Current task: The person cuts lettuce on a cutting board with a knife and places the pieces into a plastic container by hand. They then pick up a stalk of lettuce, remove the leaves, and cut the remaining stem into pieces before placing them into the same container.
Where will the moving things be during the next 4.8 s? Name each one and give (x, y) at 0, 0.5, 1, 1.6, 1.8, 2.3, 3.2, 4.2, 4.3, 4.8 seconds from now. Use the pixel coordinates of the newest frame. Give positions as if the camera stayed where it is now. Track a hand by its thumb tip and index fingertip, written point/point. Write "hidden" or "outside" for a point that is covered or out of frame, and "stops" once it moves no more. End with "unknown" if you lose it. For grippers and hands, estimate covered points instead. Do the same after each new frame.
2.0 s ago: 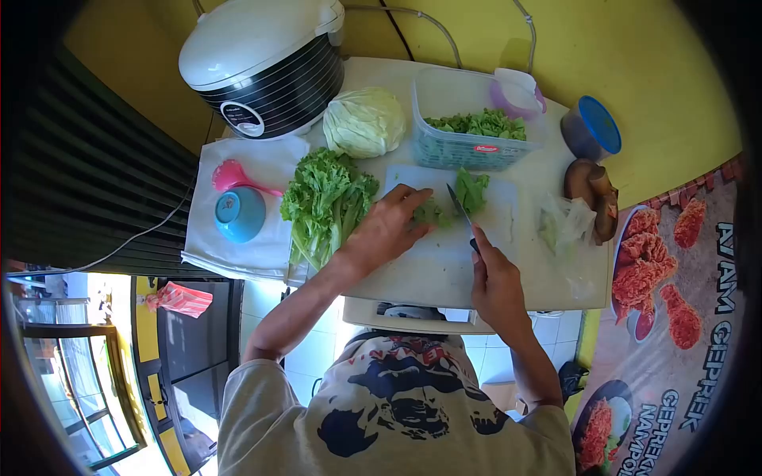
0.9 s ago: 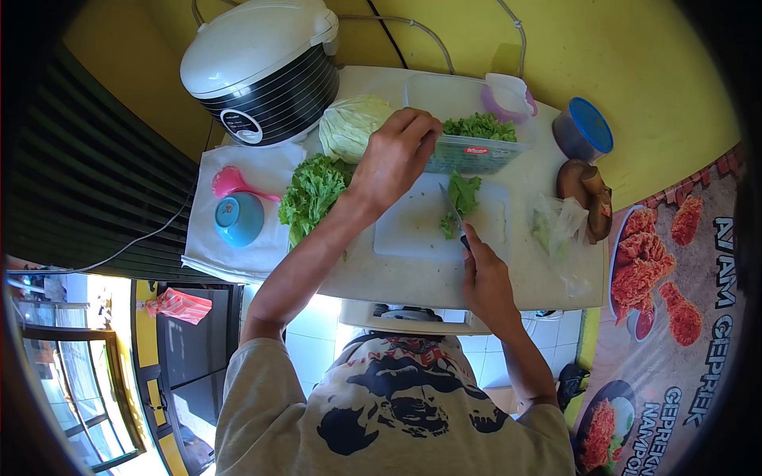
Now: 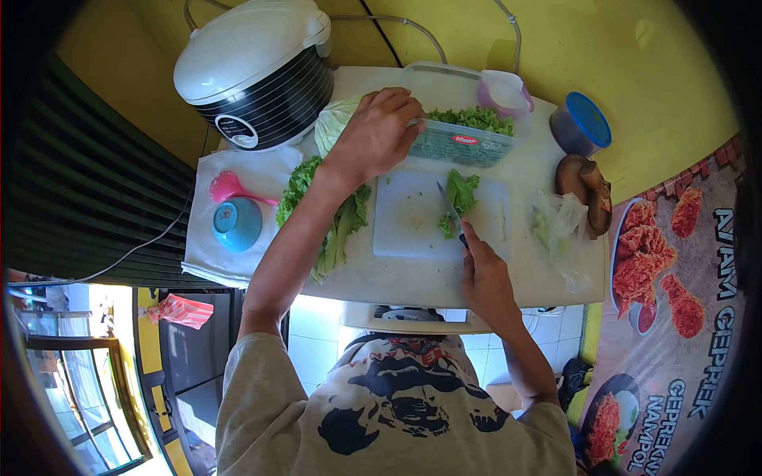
black-handled kitchen knife: (455, 215) (472, 217) (467, 205) (433, 211) (424, 231) (418, 231) (447, 218) (487, 218) (495, 214) (486, 197)
green lettuce leaf: (462, 190) (462, 190) (462, 190) (462, 190) (462, 190) (462, 190) (462, 190) (463, 196) (466, 195) (453, 238)
small lettuce piece: (446, 224) (446, 224) (447, 225) (412, 203) (412, 202) (401, 205) (408, 203) hidden hidden hidden
left hand: (406, 126)/(421, 114) (436, 216)/(437, 205) (435, 229)/(437, 221) (403, 215)/(400, 205) (399, 213)/(398, 207) (391, 217)/(391, 211) (407, 205)/(405, 198) (454, 208)/(450, 197) (452, 213)/(453, 201) (423, 239)/(437, 223)
right hand: (465, 256)/(465, 219) (477, 258)/(477, 225) (448, 241)/(455, 217) (438, 244)/(440, 204) (442, 276)/(434, 233) (439, 276)/(425, 233) (461, 257)/(455, 219) (488, 247)/(495, 229) (491, 243)/(497, 227) (465, 236)/(463, 229)

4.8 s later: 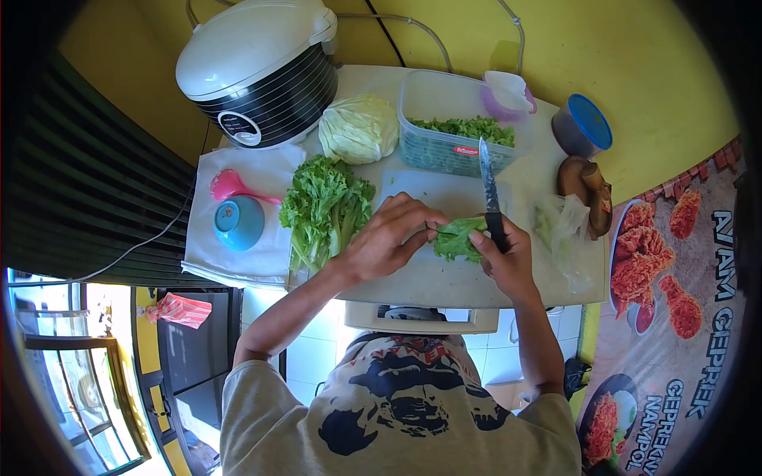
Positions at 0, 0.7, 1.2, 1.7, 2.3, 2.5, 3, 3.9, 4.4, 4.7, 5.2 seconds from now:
black-handled kitchen knife: (491, 198) (465, 200) (457, 195) (459, 194) (442, 190) (440, 190) (444, 225) (438, 210) (458, 246) (456, 232) (445, 226)
green lettuce leaf: (458, 238) (430, 220) (429, 213) (427, 211) (428, 209) (429, 208) (428, 207) (427, 205) (428, 206) (429, 203) (419, 206)
left hand: (428, 239)/(443, 223) (435, 216)/(424, 208) (422, 206)/(410, 194) (433, 218)/(418, 189) (417, 209)/(424, 201) (416, 211)/(419, 206) (420, 214)/(421, 202) (419, 213)/(420, 202) (419, 214)/(420, 202) (419, 215)/(420, 201) (408, 206)/(404, 180)
right hand: (470, 237)/(468, 229) (445, 227)/(450, 221) (446, 222)/(454, 217) (447, 223)/(454, 218) (443, 216)/(452, 215) (446, 218)/(453, 218) (457, 272)/(455, 230) (454, 253)/(445, 212) (475, 293)/(467, 253) (471, 276)/(467, 238) (459, 272)/(456, 232)

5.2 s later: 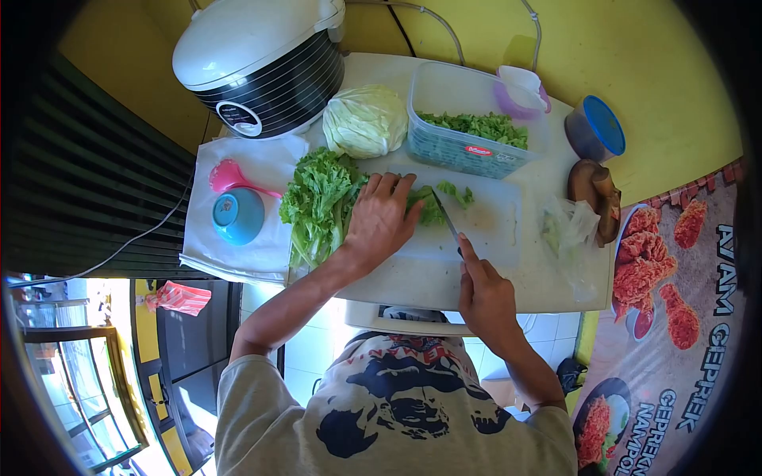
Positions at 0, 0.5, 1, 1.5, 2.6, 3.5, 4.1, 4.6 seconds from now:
black-handled kitchen knife: (452, 227) (440, 218) (438, 223) (432, 208) (440, 237) (432, 222) (420, 201) (454, 249)
green lettuce leaf: (426, 206) (424, 204) (423, 206) (421, 204) (415, 205) stops
left hand: (414, 205)/(411, 178) (421, 215)/(415, 200) (420, 221)/(413, 200) (418, 220)/(415, 196) (404, 199)/(406, 176) (406, 205)/(402, 191) (406, 206)/(402, 189) (405, 206)/(398, 180)
right hand: (464, 276)/(463, 235) (452, 268)/(451, 225) (447, 271)/(448, 228) (445, 261)/(441, 214) (453, 283)/(450, 242) (448, 265)/(443, 224) (438, 245)/(429, 205) (472, 291)/(465, 255)

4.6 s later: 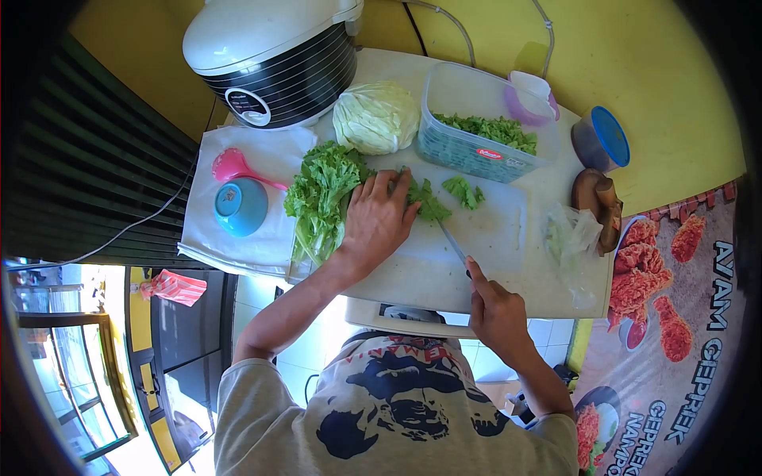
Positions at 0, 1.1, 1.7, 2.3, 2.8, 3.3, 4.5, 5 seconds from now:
black-handled kitchen knife: (458, 251) (469, 210) (459, 204) (440, 219) (431, 207) (453, 225) (440, 240) (457, 229)
green lettuce leaf: (423, 200) (436, 202) (425, 224) (418, 214) stops
left hand: (412, 205)/(407, 178) (430, 201)/(439, 163) (426, 216)/(433, 183) (414, 196)/(409, 169) (415, 198)/(410, 168) (417, 198)/(414, 169) (412, 220)/(415, 202) (417, 226)/(416, 201)
right hand: (474, 294)/(470, 257) (472, 246)/(475, 236) (444, 219)/(452, 213) (452, 262)/(451, 224) (441, 248)/(440, 208) (461, 269)/(465, 230) (447, 287)/(451, 246) (460, 267)/(465, 231)

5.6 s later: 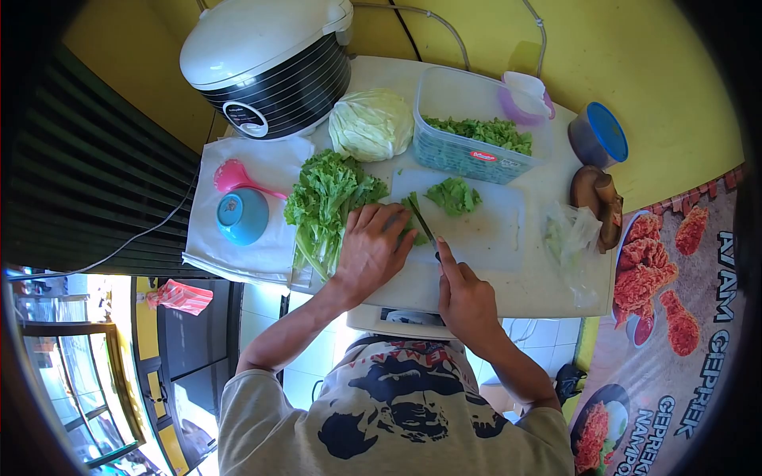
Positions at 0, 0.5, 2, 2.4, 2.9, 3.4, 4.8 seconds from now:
black-handled kitchen knife: (430, 234) (429, 238) (430, 228) (444, 231) (444, 241) (439, 238) (446, 240)
right hand: (442, 278)/(441, 238) (442, 282)/(440, 243) (443, 272)/(440, 232) (454, 273)/(454, 234) (460, 276)/(454, 245) (455, 275)/(450, 243) (461, 276)/(459, 243)

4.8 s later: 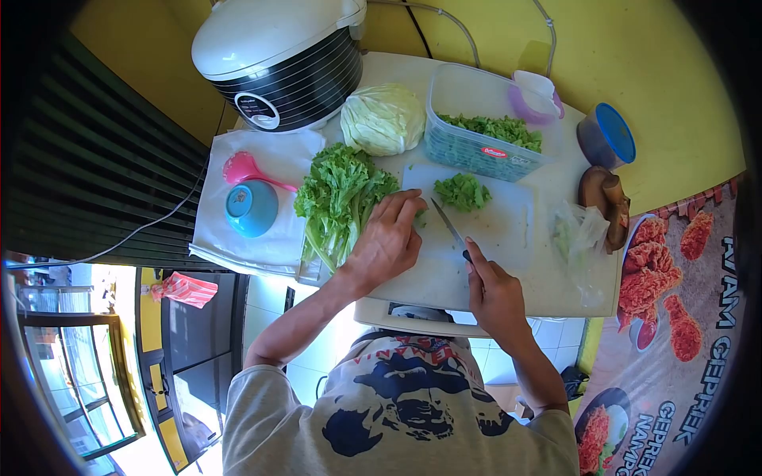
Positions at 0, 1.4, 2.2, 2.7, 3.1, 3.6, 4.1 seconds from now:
black-handled kitchen knife: (456, 236) (437, 190) (444, 221) (454, 239) (442, 239) (433, 224) (476, 213)
left hand: (418, 228)/(420, 207) (422, 216)/(421, 209) (418, 208)/(414, 201) (411, 204)/(411, 198) (411, 205)/(412, 197) (407, 206)/(407, 182) (430, 201)/(426, 176)
right hand: (470, 271)/(469, 238) (442, 219)/(447, 187) (460, 263)/(453, 222) (472, 281)/(466, 242) (455, 286)/(453, 243) (448, 271)/(444, 228) (483, 250)/(487, 215)

